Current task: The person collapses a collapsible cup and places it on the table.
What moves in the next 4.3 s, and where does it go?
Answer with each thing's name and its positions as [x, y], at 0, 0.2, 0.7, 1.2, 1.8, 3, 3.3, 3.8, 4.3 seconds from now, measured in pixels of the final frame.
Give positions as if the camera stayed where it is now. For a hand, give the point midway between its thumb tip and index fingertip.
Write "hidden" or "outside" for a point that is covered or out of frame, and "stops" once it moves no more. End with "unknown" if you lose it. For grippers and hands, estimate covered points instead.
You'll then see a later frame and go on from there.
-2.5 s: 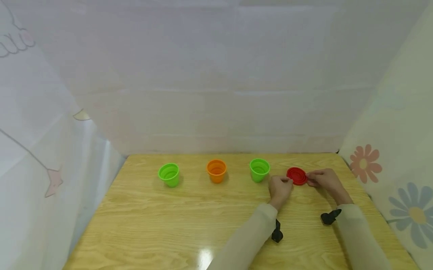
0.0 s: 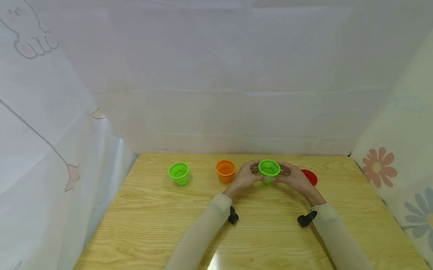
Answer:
green collapsible cup: [269, 170] [268, 171] [262, 178] [253, 189] [249, 200] [247, 201] [245, 197] [244, 199] [246, 202]
left hand: [261, 170] [261, 170] [255, 177] [245, 188] [241, 193] [236, 192] [233, 192] [234, 195] [236, 196]
right hand: [266, 170] [267, 171] [262, 178] [251, 189] [250, 192] [247, 195] stops

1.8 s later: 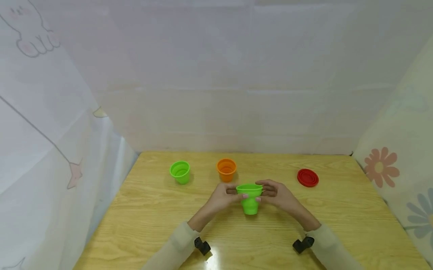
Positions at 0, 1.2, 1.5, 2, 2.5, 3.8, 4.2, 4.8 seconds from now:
left hand: [242, 192] [236, 191] stops

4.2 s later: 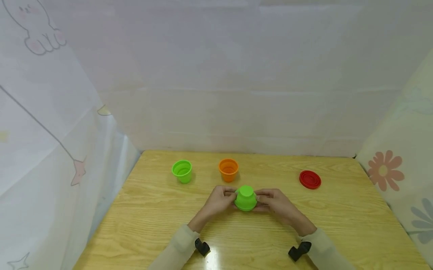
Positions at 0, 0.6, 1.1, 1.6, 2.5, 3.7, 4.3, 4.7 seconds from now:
green collapsible cup: [246, 198] [249, 196] [250, 196] [249, 205] [250, 201] [249, 196] [249, 207] [250, 205]
left hand: [234, 193] [237, 193] [238, 192] [237, 196] [236, 192] [237, 194] [240, 199] [240, 197]

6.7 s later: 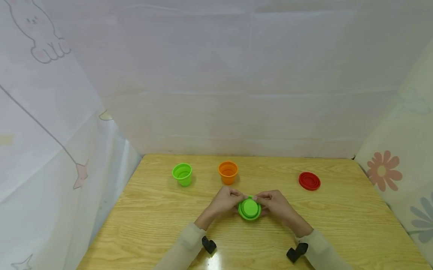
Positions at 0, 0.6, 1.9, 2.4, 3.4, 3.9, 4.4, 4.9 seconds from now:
green collapsible cup: [250, 208] [247, 206] [250, 204] [248, 203] [248, 200] [249, 199] [249, 205] [247, 204]

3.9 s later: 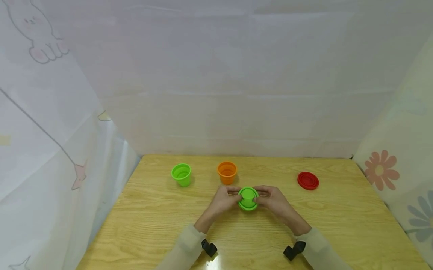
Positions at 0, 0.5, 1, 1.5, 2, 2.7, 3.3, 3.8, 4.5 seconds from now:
green collapsible cup: [248, 199] [248, 205] [246, 204] [245, 196] [245, 208] [244, 197] [246, 206] stops

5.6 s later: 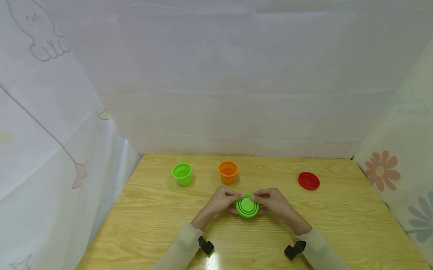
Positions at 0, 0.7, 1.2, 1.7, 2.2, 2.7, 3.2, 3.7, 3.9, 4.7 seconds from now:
green collapsible cup: [248, 205] [248, 206] [246, 202] [247, 200] [248, 200] [248, 197] [247, 198] [248, 201] [249, 199] [260, 192]
left hand: [239, 198] [241, 201] [238, 198] [241, 197] [237, 196] [236, 193] [235, 194] [235, 194] [235, 195] [246, 188]
right hand: [245, 197] [246, 200] [247, 198] [247, 199] [248, 198] [249, 194] [250, 196] [252, 197] [253, 197] [263, 190]

